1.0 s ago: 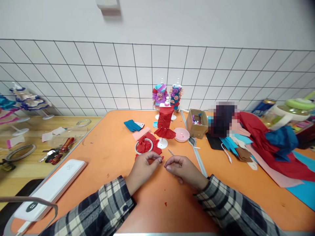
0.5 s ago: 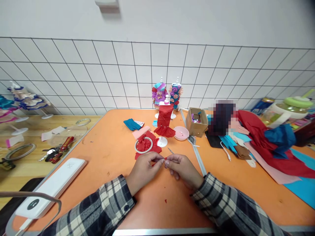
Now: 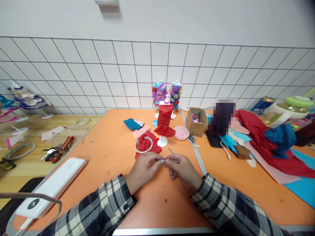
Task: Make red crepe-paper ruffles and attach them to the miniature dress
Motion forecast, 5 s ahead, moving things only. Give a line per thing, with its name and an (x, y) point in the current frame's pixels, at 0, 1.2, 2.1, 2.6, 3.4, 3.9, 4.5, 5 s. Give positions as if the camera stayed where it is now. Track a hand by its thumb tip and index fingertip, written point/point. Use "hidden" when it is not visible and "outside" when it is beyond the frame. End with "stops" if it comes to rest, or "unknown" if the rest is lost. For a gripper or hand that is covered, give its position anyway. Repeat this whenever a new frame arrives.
red crepe-paper ruffle: (163, 161) (166, 171) (162, 166) (160, 163) (157, 163) (160, 167) (159, 172) (163, 165)
left hand: (162, 161)/(164, 164) (164, 166)/(166, 171) (162, 167)/(166, 173) (161, 162)/(163, 165) (162, 160)/(162, 161) (167, 159)/(164, 165) (166, 165)/(165, 171) (164, 161)/(163, 155)
right hand: (164, 161)/(166, 164) (167, 170)/(166, 171) (167, 168)/(167, 170) (167, 165)/(166, 166) (165, 161)/(164, 164) (166, 161)/(168, 164) (165, 166)/(165, 165) (169, 160)/(170, 162)

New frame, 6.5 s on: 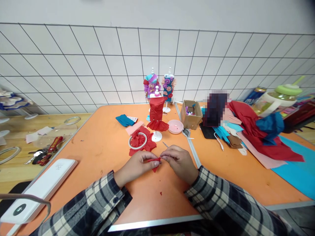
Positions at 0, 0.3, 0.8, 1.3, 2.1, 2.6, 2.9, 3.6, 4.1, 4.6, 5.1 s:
red crepe-paper ruffle: (156, 164) (156, 164) (156, 162) (155, 156) (157, 156) (156, 154) (157, 156) (154, 162) (153, 169) (160, 160) (159, 158)
left hand: (161, 161)/(160, 167) (161, 162)/(157, 168) (159, 157)/(156, 163) (157, 152)/(157, 152) (162, 162)/(160, 149) (159, 154)/(155, 146) (155, 152)/(156, 145) (158, 153)/(155, 147) (157, 160)/(157, 151) (161, 158)/(158, 156) (156, 152)/(159, 148)
right hand: (163, 156)/(158, 158) (164, 154)/(160, 147) (160, 159)/(160, 154) (160, 155)/(160, 154) (162, 152)/(164, 152) (160, 157)/(161, 145) (160, 158)/(160, 148) (157, 160)/(160, 156) (159, 159)/(157, 157) (162, 154)/(163, 153) (162, 155)/(162, 148)

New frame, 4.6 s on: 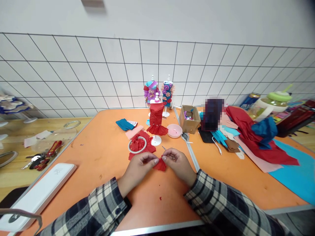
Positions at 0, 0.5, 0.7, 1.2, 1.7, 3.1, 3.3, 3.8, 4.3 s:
red crepe-paper ruffle: (160, 165) (159, 162) (159, 164) (156, 164) (160, 166) (171, 158) (173, 151) (162, 135) (160, 135)
left hand: (160, 162)/(158, 161) (155, 156)/(158, 152) (158, 159)/(157, 158) (156, 156)/(155, 155) (162, 165)/(160, 157) (159, 119)/(147, 108) (161, 117)/(153, 112) (163, 122)/(158, 115) (162, 123)/(159, 116)
right hand: (162, 158)/(163, 158) (161, 159)/(161, 152) (160, 162)/(160, 155) (159, 164)/(157, 156) (160, 160)/(159, 159) (174, 154)/(174, 151) (176, 147)/(174, 145) (163, 133)/(163, 132) (162, 133)/(166, 127)

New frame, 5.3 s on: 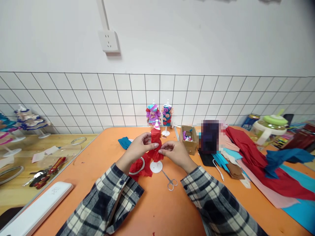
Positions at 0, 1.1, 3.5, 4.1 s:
miniature mannequin with red dress: (156, 146) (157, 147) (166, 148) (155, 140)
left hand: (159, 144)/(157, 138) (160, 145)/(157, 137) (149, 164)/(151, 158) (156, 170)/(158, 163)
right hand: (158, 152)/(160, 150) (158, 160)/(163, 154) (163, 160)/(158, 160) (172, 153)/(169, 150)

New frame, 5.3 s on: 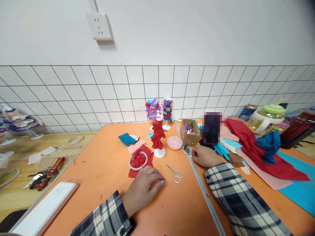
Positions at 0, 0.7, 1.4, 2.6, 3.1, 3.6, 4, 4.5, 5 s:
small strip of double-sided tape: (191, 156) (162, 172) (162, 173) (161, 169) (162, 173) (160, 172) (160, 169) (156, 168) (161, 171)
left hand: (163, 180)/(165, 183) (163, 175)/(164, 181) (162, 178)/(162, 181) (162, 177)/(163, 177) (162, 176)/(164, 178) (162, 174)/(159, 178) (156, 170)/(155, 175) (151, 167)/(149, 170) (156, 172)/(155, 176)
right hand: (195, 156)/(195, 157) (166, 171)/(165, 172) (169, 171)/(166, 171) (164, 172)/(162, 172) (164, 173)/(162, 175) (161, 173)/(160, 174) (164, 166)/(164, 168) (177, 153)/(177, 153) (203, 127)/(202, 127)

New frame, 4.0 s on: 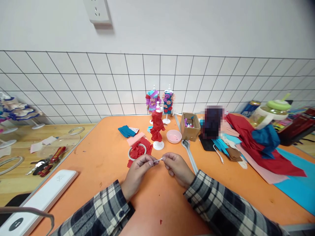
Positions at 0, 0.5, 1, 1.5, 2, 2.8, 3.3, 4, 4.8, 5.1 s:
small strip of double-sided tape: (158, 161) (154, 159) (158, 162) (159, 162) (158, 161) (157, 166) (159, 164) (160, 169) (160, 173) (160, 173)
left hand: (154, 161)/(153, 166) (149, 158)/(147, 161) (154, 163)/(152, 166) (155, 165)/(153, 168) (152, 162)/(151, 165) (153, 164)/(152, 169) (156, 165)/(157, 169) (157, 173)/(162, 167) (155, 173)/(159, 175) (156, 173)/(157, 175)
right hand: (162, 158)/(162, 160) (175, 145)/(176, 146) (203, 121)/(202, 121) (195, 123)/(196, 124) (188, 124)/(185, 120) (156, 168)/(158, 167) (165, 165)/(161, 166) (164, 170)/(162, 172) stops

